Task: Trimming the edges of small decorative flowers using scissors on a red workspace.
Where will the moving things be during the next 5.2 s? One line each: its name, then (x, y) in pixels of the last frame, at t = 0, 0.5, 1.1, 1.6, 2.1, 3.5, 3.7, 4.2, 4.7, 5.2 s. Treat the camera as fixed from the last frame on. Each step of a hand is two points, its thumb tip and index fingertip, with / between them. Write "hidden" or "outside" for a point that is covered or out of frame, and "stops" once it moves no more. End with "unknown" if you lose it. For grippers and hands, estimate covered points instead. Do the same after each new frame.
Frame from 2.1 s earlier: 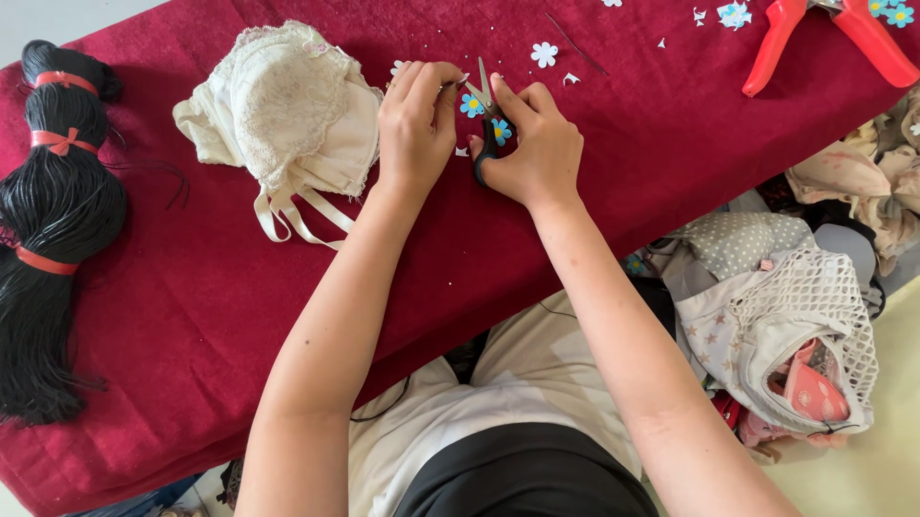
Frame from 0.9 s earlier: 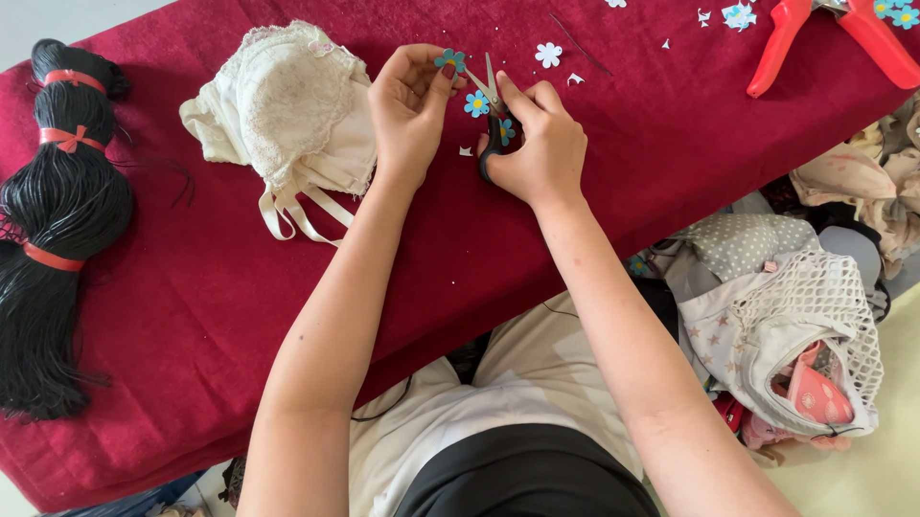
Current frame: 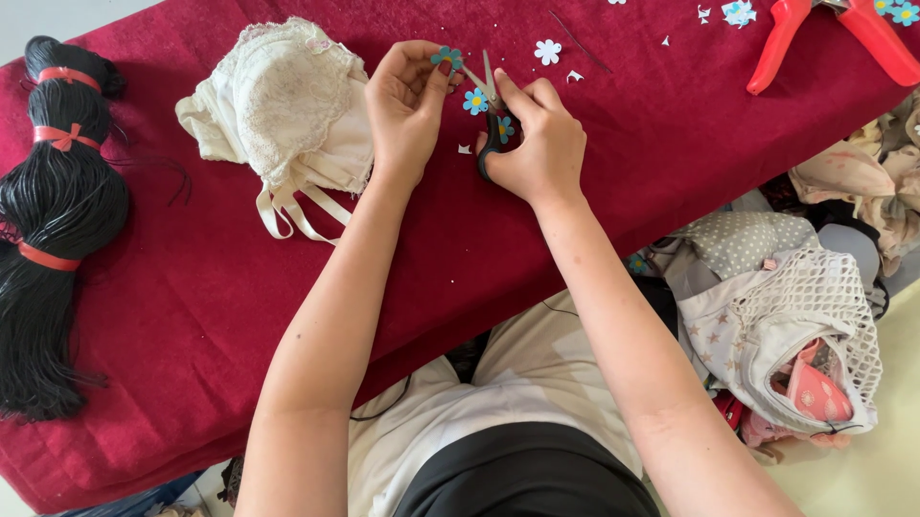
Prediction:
small black-handled scissors: (494, 112) (496, 111) (495, 111) (495, 112) (493, 112) (492, 114) (493, 114) (495, 109) (510, 99) (505, 103)

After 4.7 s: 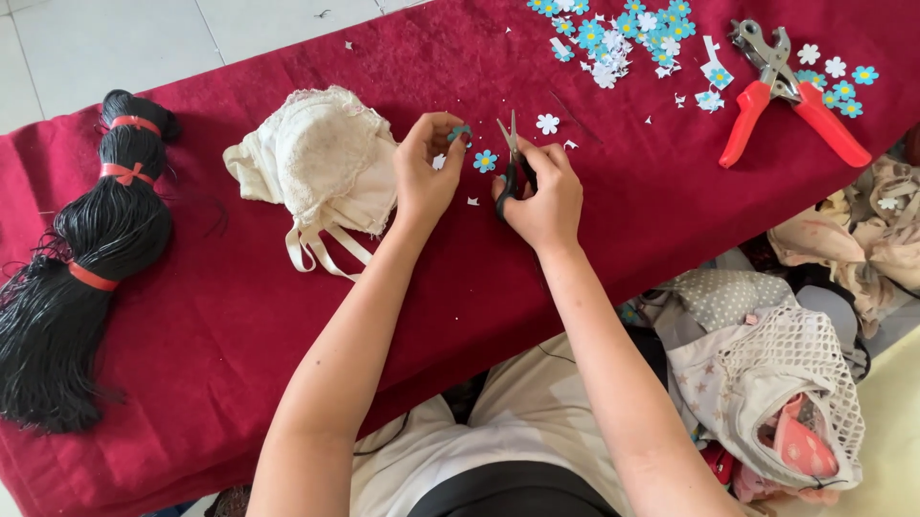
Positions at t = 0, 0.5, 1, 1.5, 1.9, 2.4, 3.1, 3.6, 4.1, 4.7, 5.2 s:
small black-handled scissors: (513, 161) (509, 164) (499, 171) stops
blue flower cutout with yellow center: (459, 134) (456, 131) (458, 131) (458, 132) (459, 132) (457, 136) (462, 138) (473, 138) (443, 127) stops
left hand: (458, 139)/(460, 121) (456, 136)/(455, 124) (459, 135)/(458, 126) (461, 136)/(460, 129) (464, 138)/(461, 131) (459, 139)/(456, 131) (458, 144)/(470, 133) (466, 139)/(476, 145) (445, 132)/(447, 127) (450, 130)/(445, 130) (446, 134)/(441, 120)

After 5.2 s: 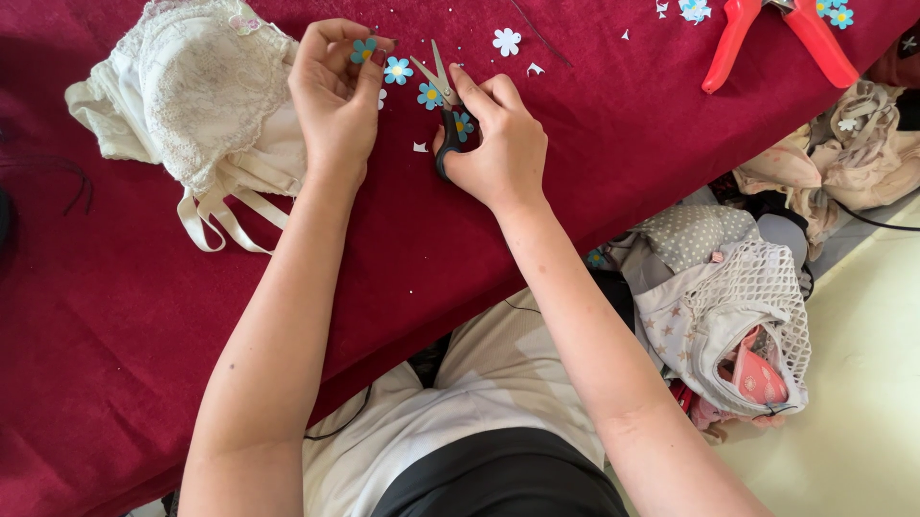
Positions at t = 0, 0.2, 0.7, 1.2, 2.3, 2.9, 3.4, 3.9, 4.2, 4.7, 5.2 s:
small black-handled scissors: (448, 106) (450, 107) (452, 106) (451, 108) (543, 84) (593, 76) (604, 75) (608, 74) (611, 74) (518, 84) (461, 97)
blue flower cutout with yellow center: (364, 52) (369, 52) (374, 48) (383, 52) (324, 45) (373, 56) (411, 56) (470, 74) stops
blue flower cutout with yellow center: hidden hidden hidden hidden (508, 151) (508, 151) (508, 151) (508, 151) (509, 145) (399, 81) (405, 79)
left hand: (376, 59)/(365, 38) (382, 58)/(369, 38) (384, 49)/(381, 44) (387, 55)/(390, 41) (338, 42)/(321, 41) (389, 50)/(354, 53) (423, 59)/(407, 35) (494, 83)/(488, 68) (514, 157)/(510, 132) (414, 81)/(406, 80) (392, 82)/(411, 63)
right hand: (447, 133)/(453, 67) (448, 133)/(453, 67) (448, 133)/(450, 67) (447, 132)/(450, 66) (507, 82)/(534, 43) (552, 71)/(576, 41) (563, 72)/(587, 42) (568, 67)/(591, 39) (569, 66)/(595, 39) (491, 101)/(510, 42) (486, 126)/(462, 51)

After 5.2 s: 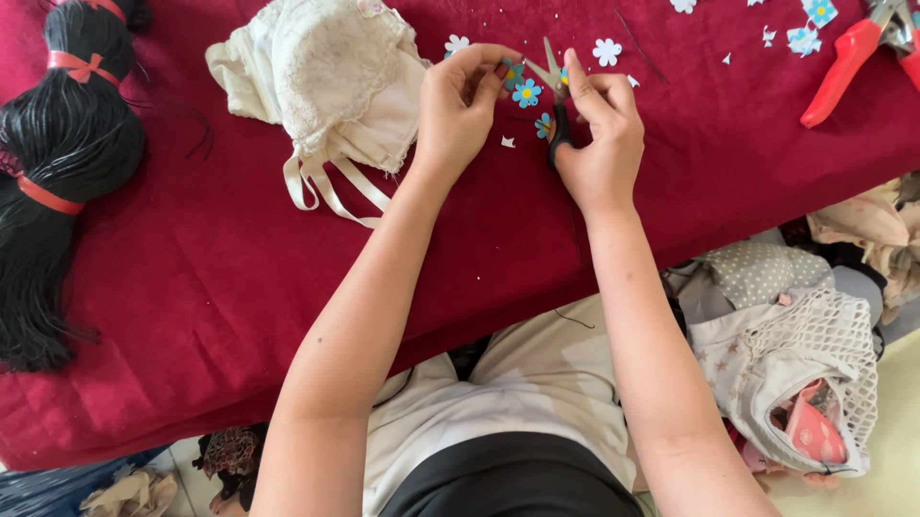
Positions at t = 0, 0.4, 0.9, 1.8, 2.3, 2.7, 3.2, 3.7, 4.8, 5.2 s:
small black-handled scissors: (558, 99) (553, 100) (553, 100) (552, 104) (551, 104) (550, 101) (548, 102) (550, 104) (611, 103) (598, 102)
blue flower cutout with yellow center: (512, 75) (509, 69) (512, 73) (503, 73) (498, 66) (494, 62) (497, 67) (509, 72) hidden hidden
left hand: (497, 76)/(521, 60) (488, 80)/(517, 50) (492, 81)/(523, 64) (502, 78)/(524, 69) (498, 74)/(522, 75) (499, 67)/(503, 65) (496, 77)/(512, 70) (494, 66)/(514, 66) (490, 73)/(503, 42) (484, 80)/(507, 66)
right hand: (574, 131)/(570, 55) (557, 130)/(561, 57) (558, 130)/(560, 58) (555, 134)/(560, 61) (555, 131)/(559, 60) (558, 135)/(562, 59) (555, 136)/(556, 62) (555, 135)/(557, 62) (577, 96)/(612, 63) (560, 108)/(602, 65)

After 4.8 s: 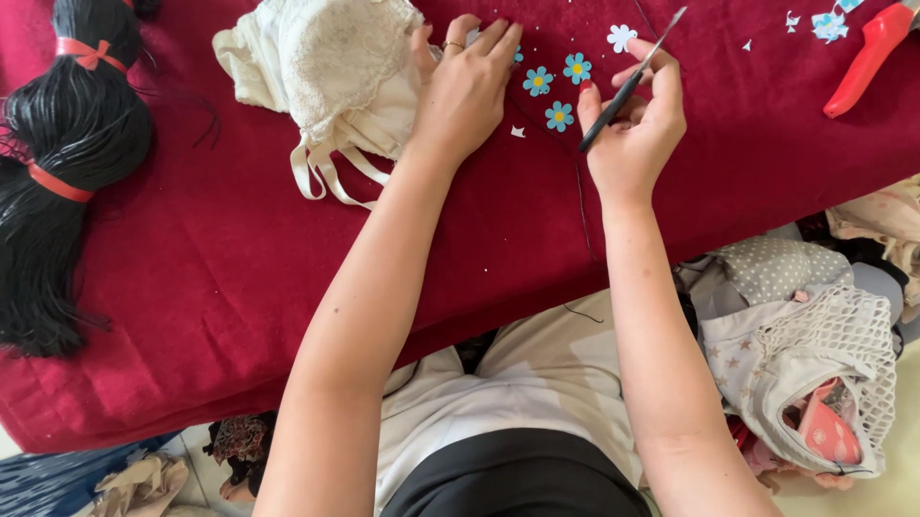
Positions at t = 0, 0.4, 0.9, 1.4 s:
small black-handled scissors: (625, 90) (611, 89) (560, 113) (549, 125)
blue flower cutout with yellow center: (515, 55) (498, 59) (516, 31) (525, 45)
left hand: (499, 60)/(514, 28) (493, 67)/(517, 53) (517, 40)/(513, 43) (529, 52)/(537, 36)
right hand: (589, 84)/(627, 48) (572, 96)/(616, 50) (544, 136)/(566, 62) (531, 153)/(547, 84)

